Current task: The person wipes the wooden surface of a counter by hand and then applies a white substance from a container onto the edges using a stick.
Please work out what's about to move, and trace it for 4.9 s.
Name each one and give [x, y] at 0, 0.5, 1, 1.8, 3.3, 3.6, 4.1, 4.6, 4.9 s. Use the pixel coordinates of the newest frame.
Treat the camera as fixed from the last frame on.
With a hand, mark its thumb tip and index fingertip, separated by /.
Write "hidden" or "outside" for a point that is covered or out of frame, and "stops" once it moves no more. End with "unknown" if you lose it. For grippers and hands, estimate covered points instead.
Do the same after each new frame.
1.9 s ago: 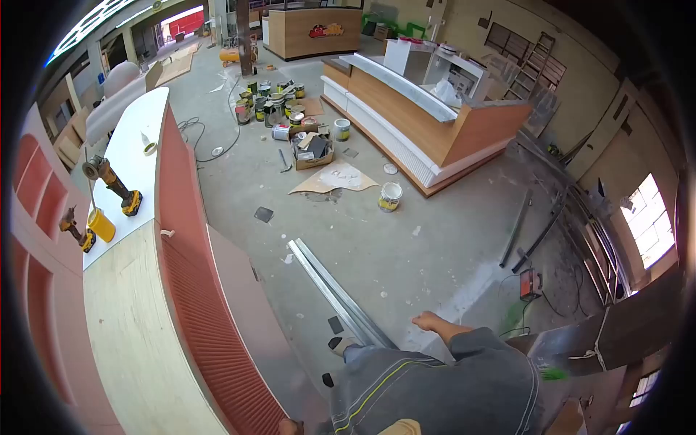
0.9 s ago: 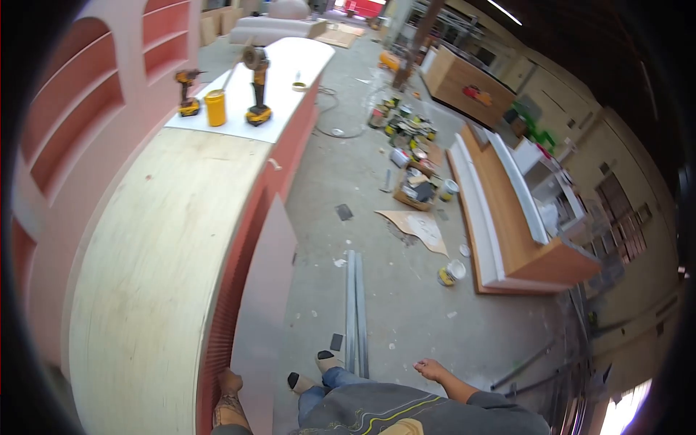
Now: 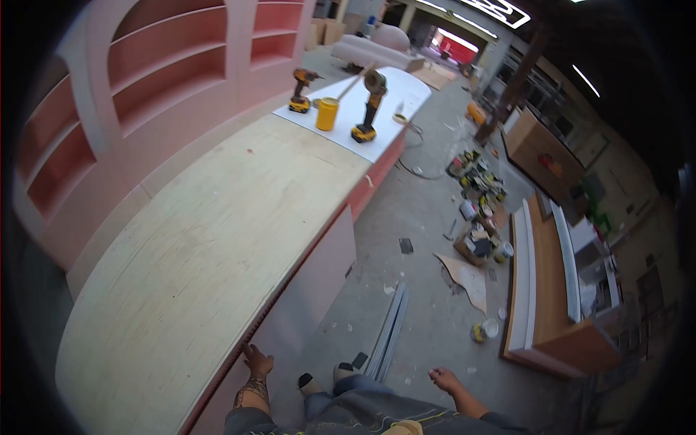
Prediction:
long pale pink laminate sheet with rounded end: [288, 332] [260, 359] stops
left hand: [272, 357]/[248, 344] [277, 358]/[271, 360] [415, 329]/[409, 330] [466, 297]/[464, 295] [592, 297]/[590, 292] [591, 297]/[590, 291] [608, 308]/[606, 304] [612, 353]/[610, 353] [609, 376]/[606, 379]
right hand: [428, 372]/[432, 371] [442, 412]/[442, 416] [483, 398]/[477, 404] [484, 415]/[475, 418] [529, 420]/[522, 423] [543, 416]/[535, 419] [553, 408]/[545, 412] [532, 415]/[524, 415] [540, 418]/[533, 419]

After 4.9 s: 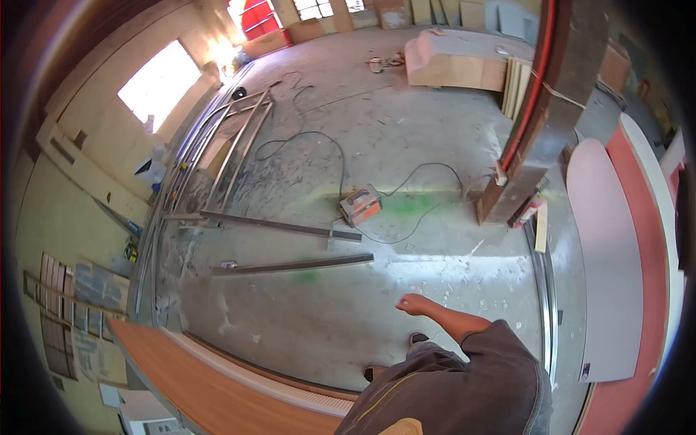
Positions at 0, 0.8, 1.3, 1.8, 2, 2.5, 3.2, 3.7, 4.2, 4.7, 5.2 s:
crumpled beige rag: hidden hidden [600, 257] [603, 243] [587, 210] [632, 189] [668, 219] [659, 197] [646, 139] [603, 98] [663, 186]
left hand: [187, 353]/[189, 346] [469, 273]/[479, 273] [601, 242]/[608, 249] [605, 227]/[608, 236] [588, 196]/[591, 204] [632, 176]/[635, 187] [665, 226]/[670, 217] [657, 199]/[660, 199] [642, 141]/[646, 139] [607, 102]/[604, 101] [660, 185]/[664, 186]
right hand: [393, 307]/[400, 307] [474, 265]/[469, 259] [618, 291]/[611, 279] [617, 254]/[607, 252] [621, 287]/[617, 294] [595, 347]/[585, 352] [678, 219]/[677, 218] unknown

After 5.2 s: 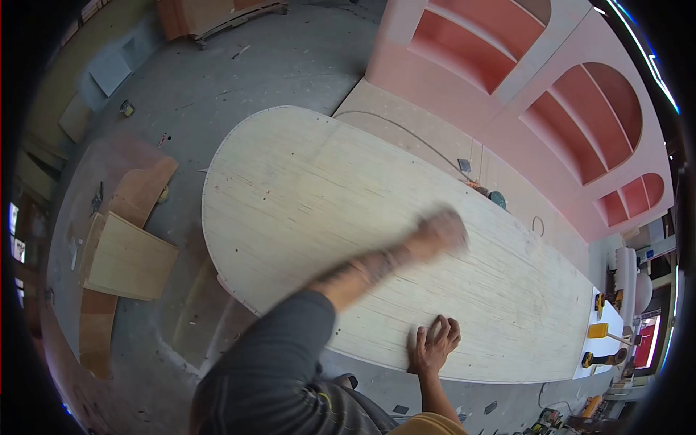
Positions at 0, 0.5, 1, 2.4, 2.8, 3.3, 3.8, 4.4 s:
crumpled beige rag: [448, 229] [204, 129] [501, 317] [438, 274] [521, 378] [537, 370] [540, 413] [537, 334]
left hand: [434, 235]/[451, 225] [219, 131]/[216, 125] [502, 323]/[507, 317] [446, 283]/[448, 265] [511, 388]/[518, 381] [524, 380]/[537, 370] [531, 419]/[539, 413] [529, 341]/[539, 332]
right hand: [420, 330]/[443, 318] [417, 332]/[442, 318] [415, 332]/[442, 317] outside outside outside outside [550, 350]/[557, 347]

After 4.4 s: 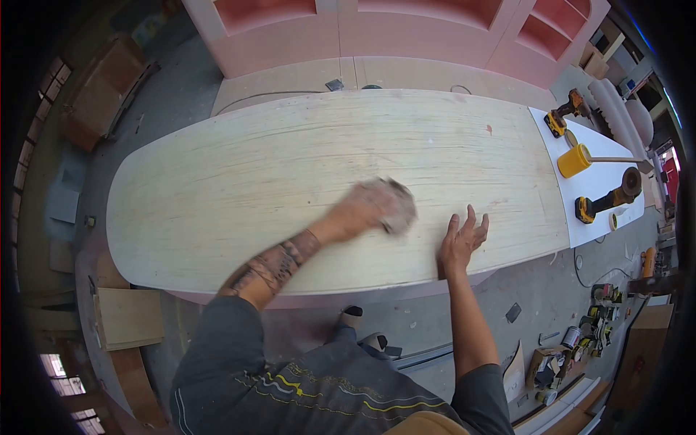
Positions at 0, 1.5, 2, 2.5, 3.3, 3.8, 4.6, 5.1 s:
crumpled beige rag: [389, 204] [203, 111] [222, 137] [394, 131] [505, 129] [467, 176] [554, 294] [559, 230]
left hand: [378, 218]/[392, 200] [212, 122]/[204, 115] [237, 136]/[228, 134] [395, 132]/[403, 120] [497, 140]/[502, 125] [466, 192]/[469, 171] [542, 300]/[554, 293] [552, 239]/[560, 230]
right hand: [454, 219]/[473, 211] [443, 217]/[469, 206] [439, 218]/[468, 205] [443, 219]/[468, 205] [435, 216]/[467, 205] [522, 278]/[530, 256] [486, 393]/[477, 395] [538, 246]/[536, 248]

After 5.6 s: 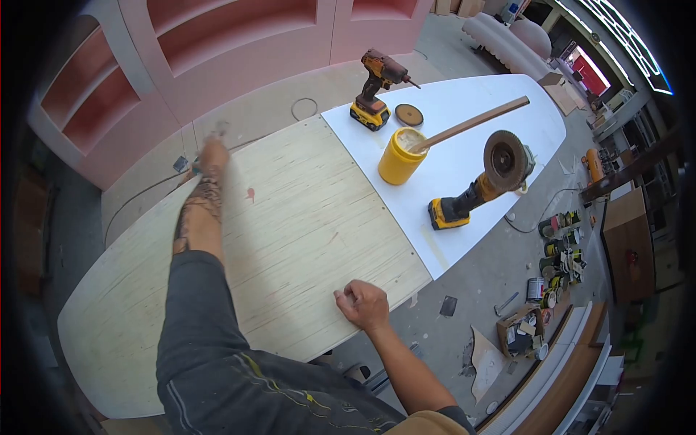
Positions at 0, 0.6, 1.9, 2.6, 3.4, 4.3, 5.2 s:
crumpled beige rag: [217, 135] [246, 80] [116, 283] [471, 347] [240, 394] [271, 289] [309, 156]
left hand: [220, 138]/[215, 140] [267, 118]/[267, 112] [130, 269]/[124, 265] [460, 375]/[471, 362] [264, 366]/[258, 351] [296, 293]/[291, 273] [321, 164]/[319, 150]
right hand: [340, 290]/[353, 294] [335, 296]/[348, 295] [341, 292]/[350, 292] [436, 408]/[436, 412] [443, 338]/[438, 335] [358, 270]/[369, 253] [349, 276]/[374, 252]

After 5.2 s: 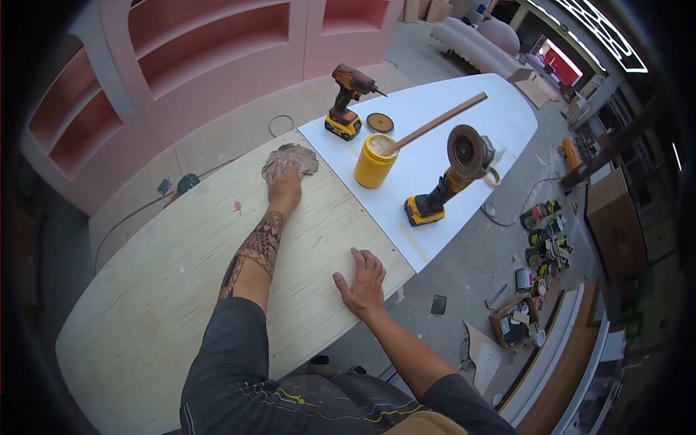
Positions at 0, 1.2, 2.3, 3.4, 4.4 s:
crumpled beige rag: [290, 162] [522, 343] outside hidden hidden
long wooden stick: [437, 122] [437, 122] [437, 122] [437, 122] [388, 87]
left hand: [301, 175]/[298, 162] [491, 317]/[492, 321] [471, 355]/[469, 346] [441, 296]/[434, 301] [394, 106]/[386, 102]
right hand: [335, 276]/[357, 251] [452, 396]/[445, 398] [483, 349]/[474, 346] [429, 423]/[431, 421] [436, 264]/[420, 258]

